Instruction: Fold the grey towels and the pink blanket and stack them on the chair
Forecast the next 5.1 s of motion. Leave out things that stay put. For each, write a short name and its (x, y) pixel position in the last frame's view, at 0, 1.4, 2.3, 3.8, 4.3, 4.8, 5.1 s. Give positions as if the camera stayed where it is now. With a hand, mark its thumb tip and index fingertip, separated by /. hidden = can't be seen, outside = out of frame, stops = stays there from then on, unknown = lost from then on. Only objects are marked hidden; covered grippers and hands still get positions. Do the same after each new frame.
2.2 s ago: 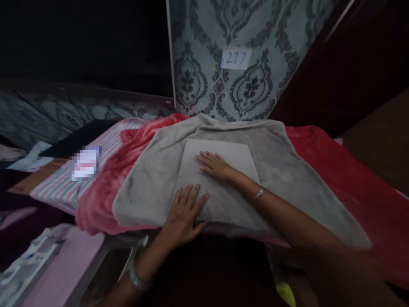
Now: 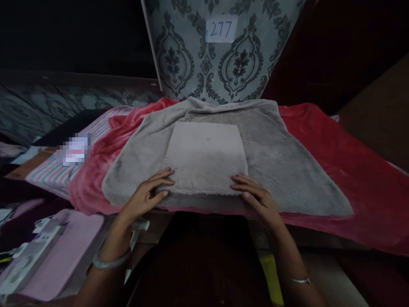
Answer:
small folded grey towel: (206, 159) (204, 159) (214, 146) (223, 148) (211, 157) (211, 157) (208, 161)
left hand: (170, 191)/(175, 186) (161, 173)/(163, 166) (195, 151)/(202, 146) unknown
right hand: (241, 192)/(233, 189) (189, 184)/(188, 155) (221, 132)/(209, 119) (274, 169)/(269, 163) (257, 176)/(250, 171) (255, 172)/(258, 159) (254, 186)/(252, 176)

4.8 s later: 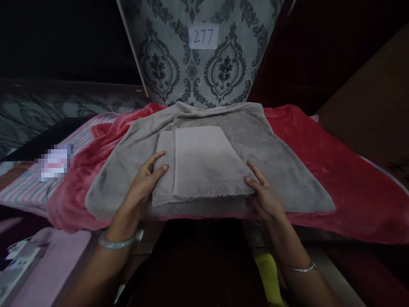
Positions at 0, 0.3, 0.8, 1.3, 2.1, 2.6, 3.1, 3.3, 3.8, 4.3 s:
left hand: (171, 167)/(167, 154) (163, 182)/(162, 170) (173, 201)/(182, 191) (179, 195)/(181, 192) (165, 205)/(176, 193) (161, 206)/(169, 202) (161, 211)/(165, 213) (165, 212)/(167, 212) (179, 204)/(183, 199) (179, 197)/(182, 197)
right hand: (243, 177)/(246, 163) (242, 191)/(240, 181) (231, 196)/(222, 190) (222, 212)/(213, 207) (209, 201)/(204, 202) (208, 191)/(203, 191) (207, 197)/(203, 198) (208, 203)/(203, 204) (211, 204)/(204, 202) (233, 201)/(227, 197)

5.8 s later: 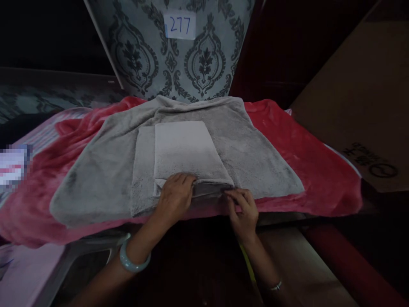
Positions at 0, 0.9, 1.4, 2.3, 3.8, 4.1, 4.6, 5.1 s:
left hand: (189, 184)/(196, 181) (188, 182)/(195, 179) (195, 190)/(200, 182) (193, 189)/(200, 188) (156, 181)/(162, 172) (181, 189)/(180, 168) (180, 149)/(176, 135) (178, 146)/(174, 134)
right hand: (230, 196)/(224, 191) (217, 188)/(215, 189) (219, 187)/(217, 195) (231, 193)/(225, 198) (200, 188)/(194, 173) (192, 181)/(189, 165) (192, 182)/(187, 166) (197, 185)/(193, 170)

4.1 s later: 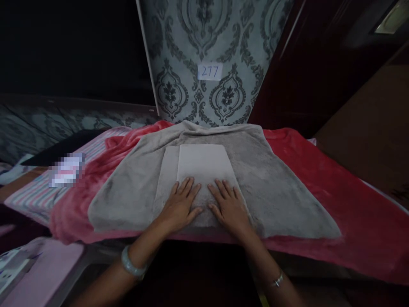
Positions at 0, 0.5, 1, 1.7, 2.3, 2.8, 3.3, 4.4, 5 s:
left hand: (200, 209)/(200, 187) (201, 169)/(199, 155) (199, 165)/(196, 154) (161, 210)/(162, 198) (171, 230)/(174, 210) (179, 204)/(183, 202) (178, 204)/(182, 202) (168, 213)/(181, 207) (171, 217)/(181, 211)
right hand: (211, 202)/(209, 185) (210, 203)/(207, 186) (216, 207)/(212, 191) (245, 208)/(245, 195) (223, 220)/(219, 208) (213, 230)/(200, 221) (197, 220)/(189, 215) (221, 216)/(213, 212) (231, 219)/(226, 224)

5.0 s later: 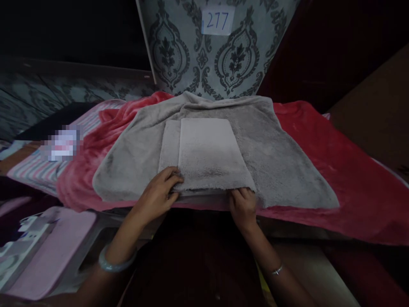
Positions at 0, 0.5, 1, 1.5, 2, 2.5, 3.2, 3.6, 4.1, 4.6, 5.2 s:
left hand: (174, 189)/(184, 183) (193, 184)/(209, 174) (190, 187)/(208, 175) (206, 184)/(210, 170) (208, 127)/(205, 123) (212, 127)/(206, 123) (211, 133)/(211, 126) (211, 173)/(218, 158) (192, 171)/(196, 159) (173, 182)/(176, 168) (162, 176)/(159, 163)
right hand: (233, 191)/(227, 195) (237, 190)/(228, 193) (236, 192)/(229, 196) (236, 192)/(228, 197) (235, 192)/(228, 198) (240, 193)/(231, 199) (252, 209)/(243, 198) (238, 193)/(232, 179) (244, 189)/(238, 177) (219, 196)/(213, 180) (206, 198)/(193, 179)

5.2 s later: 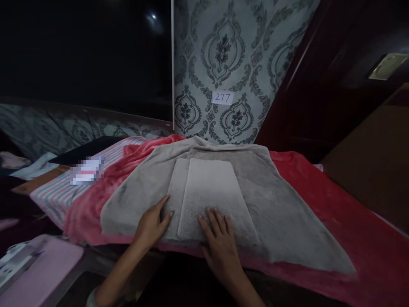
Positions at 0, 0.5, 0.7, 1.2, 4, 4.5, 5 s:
small folded grey towel: (208, 200) (207, 201) (207, 200) (208, 201) (211, 207) (214, 206) (210, 202)
right hand: (210, 242)/(199, 218) (198, 238)/(186, 213) (195, 235)/(183, 211) (191, 228)/(183, 211) (247, 179)/(240, 184) unknown

